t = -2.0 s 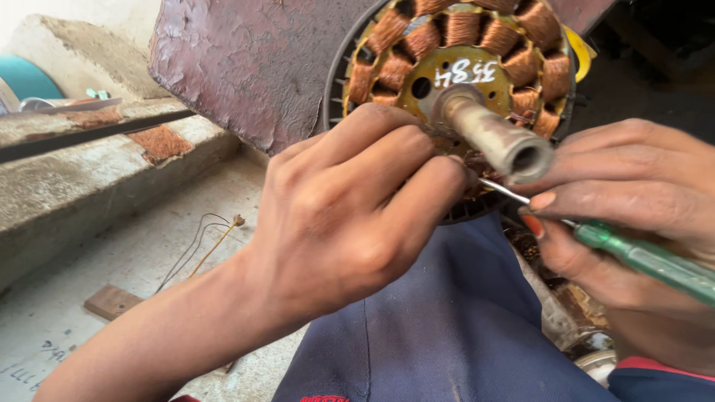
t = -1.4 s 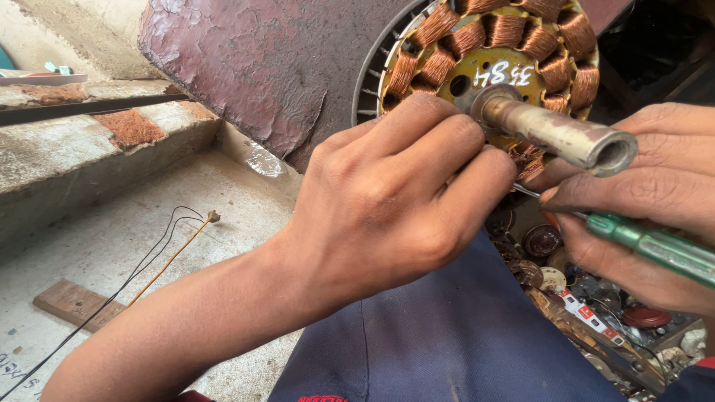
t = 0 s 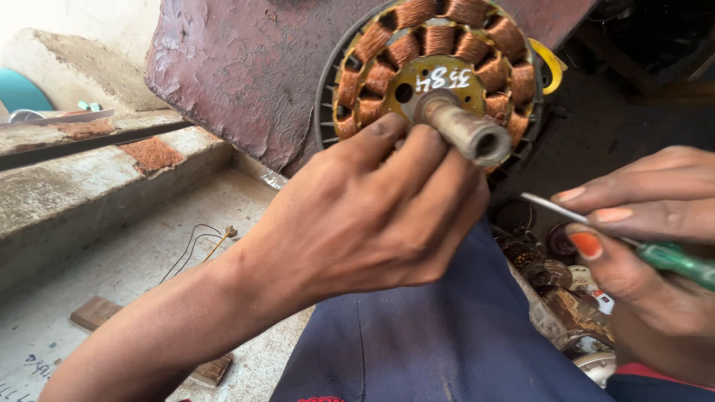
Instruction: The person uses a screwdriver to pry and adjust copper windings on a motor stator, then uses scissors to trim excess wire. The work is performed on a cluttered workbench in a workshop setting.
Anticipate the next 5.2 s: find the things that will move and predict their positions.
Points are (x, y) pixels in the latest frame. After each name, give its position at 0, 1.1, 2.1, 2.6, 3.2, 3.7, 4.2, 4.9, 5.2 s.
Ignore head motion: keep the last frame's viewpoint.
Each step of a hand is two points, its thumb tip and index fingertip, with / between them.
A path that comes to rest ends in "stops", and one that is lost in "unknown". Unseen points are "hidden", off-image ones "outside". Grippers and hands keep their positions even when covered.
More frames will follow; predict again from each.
green-handled screwdriver: (654, 254) (590, 204) (512, 289) (489, 275) (480, 270) (497, 282) (527, 270) (578, 232) (626, 216)
copper-wound motor stator with shaft: (436, 103) (443, 106) (441, 105) (441, 108) (441, 111) (441, 111) (445, 117) (444, 104) (448, 113)
left hand: (449, 202)/(455, 158) (459, 197)/(456, 163) (441, 202)/(454, 159) (439, 200)/(447, 167) (434, 201)/(445, 166) (436, 195)/(447, 166) (451, 211)/(454, 167) (447, 180)/(448, 147) (444, 193)/(454, 169)
right hand: (559, 232)/(587, 213) (534, 192)/(548, 163) (470, 226)/(484, 216) (458, 218)/(471, 215) (456, 213)/(471, 217) (468, 218)/(483, 224) (483, 221)/(506, 228) (513, 205)/(542, 194) (563, 195)/(586, 177)

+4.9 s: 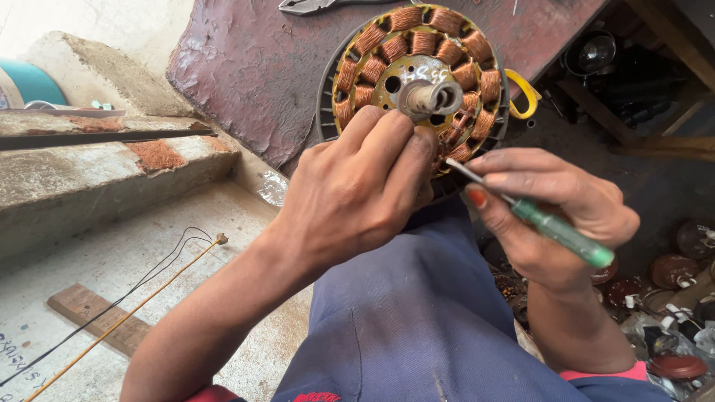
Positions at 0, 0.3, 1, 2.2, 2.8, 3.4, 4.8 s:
green-handled screwdriver: (530, 213) (572, 204) (512, 241) (527, 199) (545, 196) (522, 209) (510, 222)
left hand: (418, 161)/(418, 128) (412, 165)/(418, 136) (435, 165)/(431, 136) (426, 163)/(430, 132) (412, 161)/(420, 135) (416, 165)/(418, 142) (403, 174)/(410, 157)
right hand: (475, 189)/(500, 178) (520, 184)/(540, 170) (466, 211)/(490, 202) (450, 169)/(469, 152) (464, 170)/(484, 162) (456, 179)/(475, 168) (461, 193)/(486, 182)

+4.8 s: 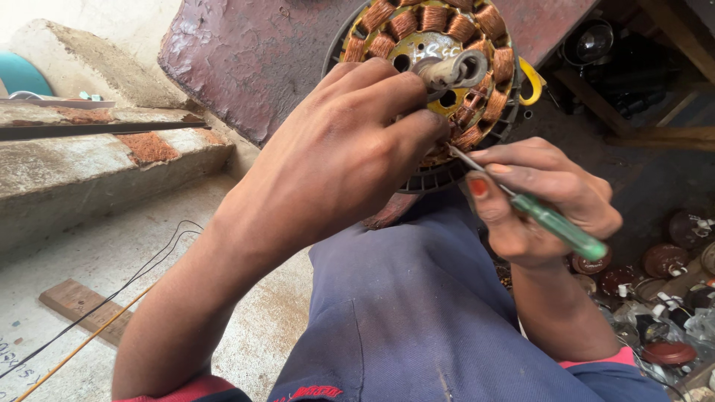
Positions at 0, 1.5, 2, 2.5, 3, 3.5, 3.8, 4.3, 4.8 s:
green-handled screwdriver: (525, 204) (480, 215) (463, 213) (488, 213) (482, 203) (556, 194) (571, 189) (573, 194) (560, 186)
left hand: (416, 155)/(423, 137) (414, 168)/(437, 123) (411, 163)/(432, 125) (436, 163)/(425, 141) (408, 128)/(401, 103) (298, 116)/(287, 104) (434, 167)/(418, 145) (434, 125)/(423, 104) (426, 149)/(425, 115)
right hand: (474, 175)/(500, 164) (443, 172)/(468, 173) (437, 168)/(459, 169) (440, 163)/(470, 168) (439, 170)/(470, 170) (508, 166)/(527, 163) (526, 169)/(545, 163) (528, 181)/(550, 158) (513, 173)/(532, 151)

